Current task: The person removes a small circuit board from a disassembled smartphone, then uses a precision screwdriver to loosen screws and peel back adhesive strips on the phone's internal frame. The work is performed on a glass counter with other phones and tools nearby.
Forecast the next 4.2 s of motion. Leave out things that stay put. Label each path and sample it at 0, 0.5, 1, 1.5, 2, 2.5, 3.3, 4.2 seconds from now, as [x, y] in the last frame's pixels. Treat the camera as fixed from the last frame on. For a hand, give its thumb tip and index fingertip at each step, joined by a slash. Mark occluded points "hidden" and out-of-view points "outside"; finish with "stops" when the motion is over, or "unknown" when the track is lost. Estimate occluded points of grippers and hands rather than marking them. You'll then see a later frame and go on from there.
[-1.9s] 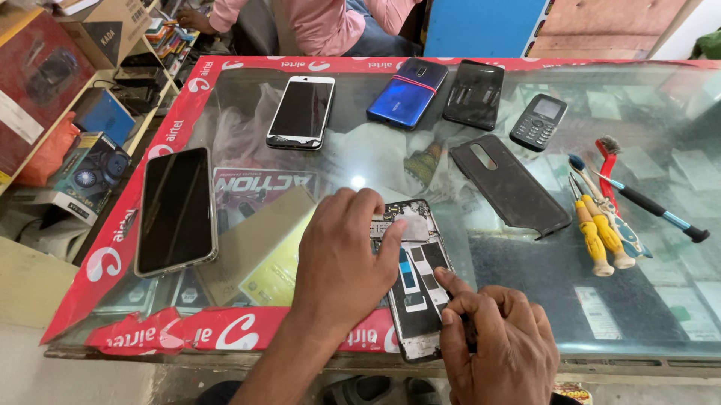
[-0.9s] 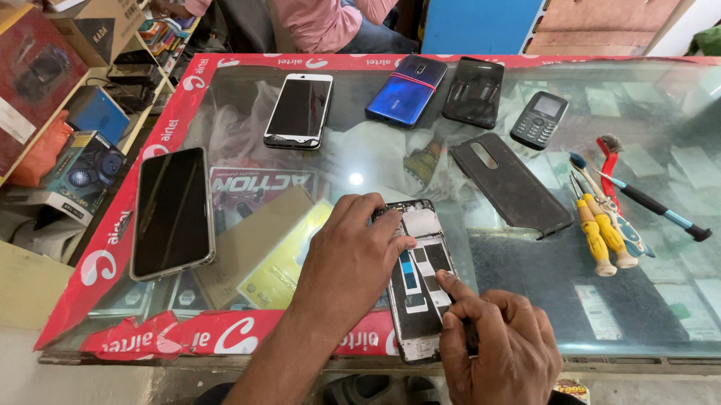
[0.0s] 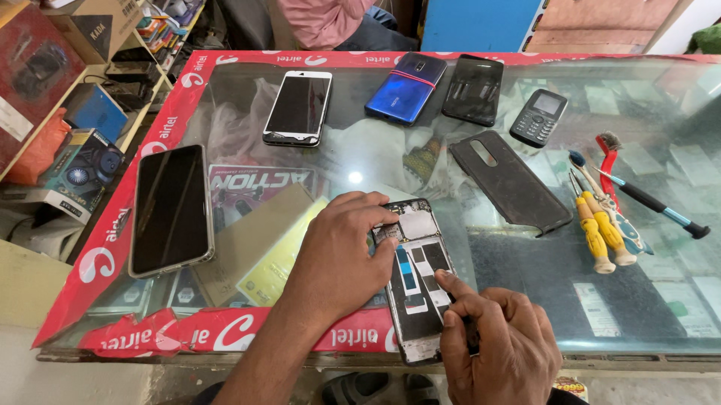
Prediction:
small phone circuit board: [408, 223] [408, 223] [394, 239] [416, 230] [420, 229] [430, 204] [432, 208] [465, 197]
left hand: [391, 239]/[392, 221] [382, 238]/[389, 222] [368, 246]/[376, 213] [376, 237]/[406, 208] [385, 248]/[414, 206] [413, 200]/[425, 185] [403, 206]/[427, 186] [422, 199]/[445, 173]
right hand: [451, 313]/[452, 304] [448, 320]/[449, 299] [437, 343]/[445, 341] [455, 296]/[462, 297] [456, 295]/[462, 296] [456, 295]/[464, 301] [482, 276]/[479, 281] [480, 146]/[448, 142]

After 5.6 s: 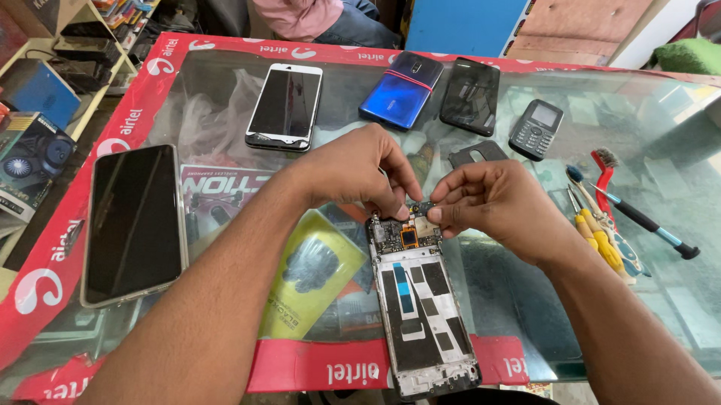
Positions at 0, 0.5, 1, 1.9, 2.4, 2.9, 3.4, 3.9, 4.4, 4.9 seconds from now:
small phone circuit board: [406, 231] [403, 236] [398, 239] [397, 246] [400, 246] [401, 246] [400, 247] [400, 246] stops
left hand: [398, 217]/[412, 201] [394, 223]/[406, 208] [393, 245]/[404, 215] [399, 252]/[416, 224] [388, 273]/[410, 225] [388, 261]/[406, 220] [385, 253]/[410, 220] [390, 241]/[414, 217] [383, 244]/[409, 211] [375, 249]/[413, 215]
right hand: [438, 215]/[434, 202] [434, 225]/[429, 213] [433, 217]/[437, 214] [412, 334]/[426, 302] [410, 334]/[426, 301] [409, 332]/[425, 299] [410, 331]/[425, 298] [411, 328]/[428, 300] [416, 326]/[430, 295] [416, 325]/[430, 296]

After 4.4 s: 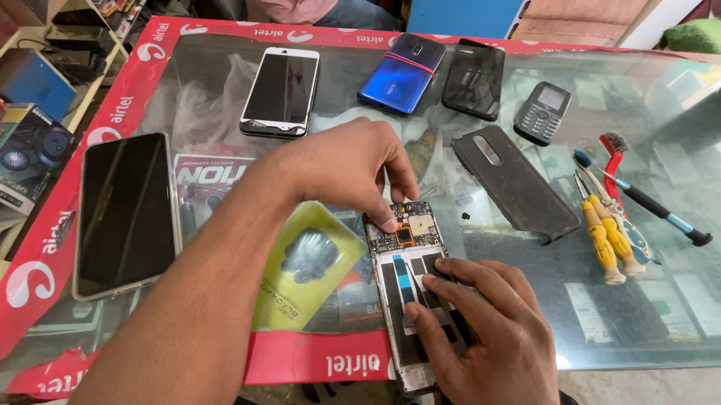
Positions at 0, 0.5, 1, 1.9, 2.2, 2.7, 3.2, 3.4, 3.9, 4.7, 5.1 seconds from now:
small phone circuit board: [404, 231] [406, 229] [407, 228] [409, 231] [407, 229] [408, 227] [408, 231] [408, 231] [409, 231] [418, 220] [429, 230]
disassembled smartphone frame: [416, 294] [417, 293] [416, 292] [417, 296] [418, 293] [424, 288] [419, 295] [419, 295] [419, 295] [427, 286] [433, 302]
left hand: [383, 230]/[410, 196] [375, 235]/[414, 200] [385, 233]/[416, 204] [395, 241]/[420, 213] [402, 224]/[418, 198] [395, 227]/[421, 196] [394, 234]/[413, 203] [394, 234]/[409, 204] [400, 234]/[408, 200] [411, 230]/[422, 206] [417, 246]/[437, 213]
right hand: [417, 311]/[430, 280] [417, 310]/[431, 281] [418, 309]/[431, 279] [419, 309]/[432, 282] [421, 308]/[434, 280] [514, 286]/[473, 265] [443, 312]/[448, 282] [436, 307]/[449, 282] [435, 301]/[448, 286] [437, 296]/[458, 278] [458, 262]/[465, 217]

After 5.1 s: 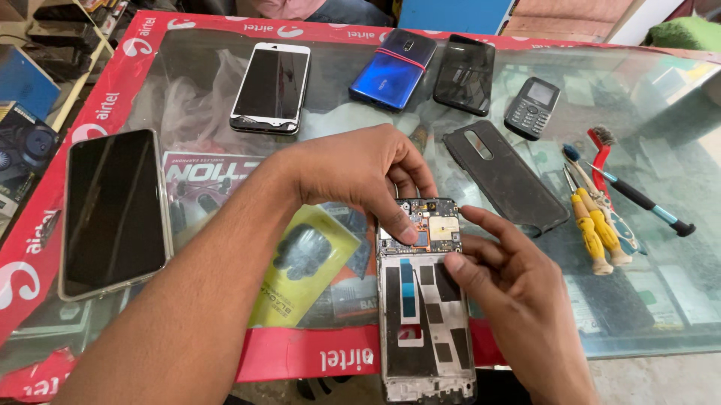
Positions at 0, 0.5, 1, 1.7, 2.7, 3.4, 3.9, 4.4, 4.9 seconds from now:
small phone circuit board: [419, 226] [429, 238] [429, 241] [425, 238] [423, 240] [421, 241] [431, 220] [437, 208] [440, 197]
disassembled smartphone frame: [424, 298] [432, 303] [431, 304] [429, 303] [428, 305] [427, 305] [438, 290] [434, 278] [432, 277]
left hand: [408, 242]/[427, 210] [440, 198]/[440, 218] [426, 233]/[435, 218] [419, 229]/[432, 218] [435, 212]/[435, 220] [435, 219]/[429, 223] [431, 241]/[431, 188] [426, 233]/[436, 184] [427, 225]/[437, 179]
right hand: [448, 257]/[455, 213] [458, 253]/[456, 225] [458, 255]/[459, 229] [485, 244]/[459, 219] [470, 250]/[461, 223] [466, 252]/[457, 223] [465, 256]/[465, 204] [464, 247]/[469, 201] [462, 245]/[469, 201]

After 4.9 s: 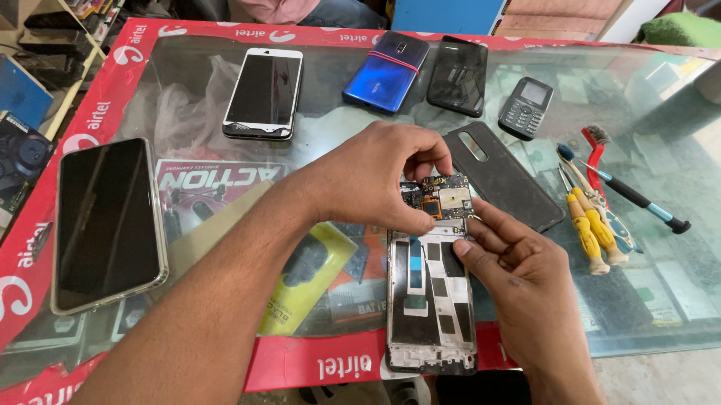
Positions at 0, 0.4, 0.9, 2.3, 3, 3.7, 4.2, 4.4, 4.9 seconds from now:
small phone circuit board: [436, 199] [431, 204] [430, 210] [436, 211] [437, 206] [438, 200] [441, 170] [437, 154] [441, 165]
disassembled smartphone frame: [430, 279] [430, 278] [432, 280] [442, 282] [446, 278] [446, 278] [442, 275] stops
left hand: [424, 227]/[433, 181] [415, 229]/[421, 184] [415, 241]/[434, 185] [426, 239]/[453, 187] [416, 230]/[449, 179] [435, 192]/[428, 180] [425, 185]/[421, 162] [422, 171]/[427, 125] [427, 179]/[445, 153]
right hand: [459, 247]/[465, 202] [459, 246]/[463, 203] [457, 247]/[461, 205] [474, 245]/[469, 200] stops

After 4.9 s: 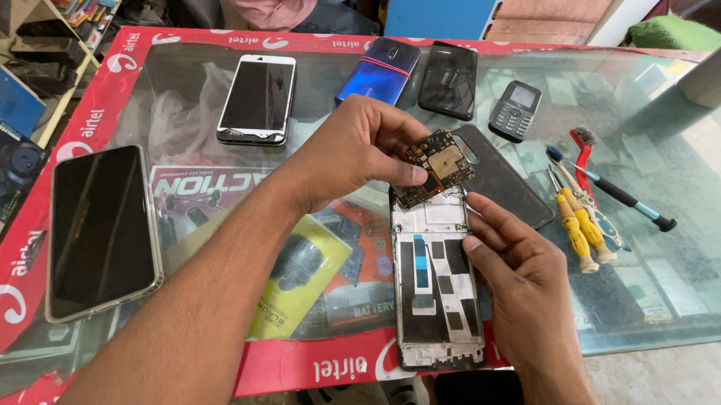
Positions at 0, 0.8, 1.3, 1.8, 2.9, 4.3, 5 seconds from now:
small phone circuit board: [434, 168] [378, 156] [403, 170] [421, 169] [433, 172] [421, 187] [416, 228]
disassembled smartphone frame: [436, 273] [432, 274] [431, 275] [433, 275] [433, 273] [417, 269] [419, 272]
left hand: [420, 182]/[437, 156] [362, 142]/[375, 146] [392, 160]/[413, 159] [409, 161]/[428, 142] [425, 172]/[443, 149] [416, 184]/[430, 162] [405, 231]/[408, 206]
right hand: [469, 243]/[467, 199] [467, 243]/[465, 199] [464, 244]/[462, 198] [464, 242]/[464, 197] [467, 239]/[466, 198] [450, 243]/[456, 196] [458, 248]/[462, 199]

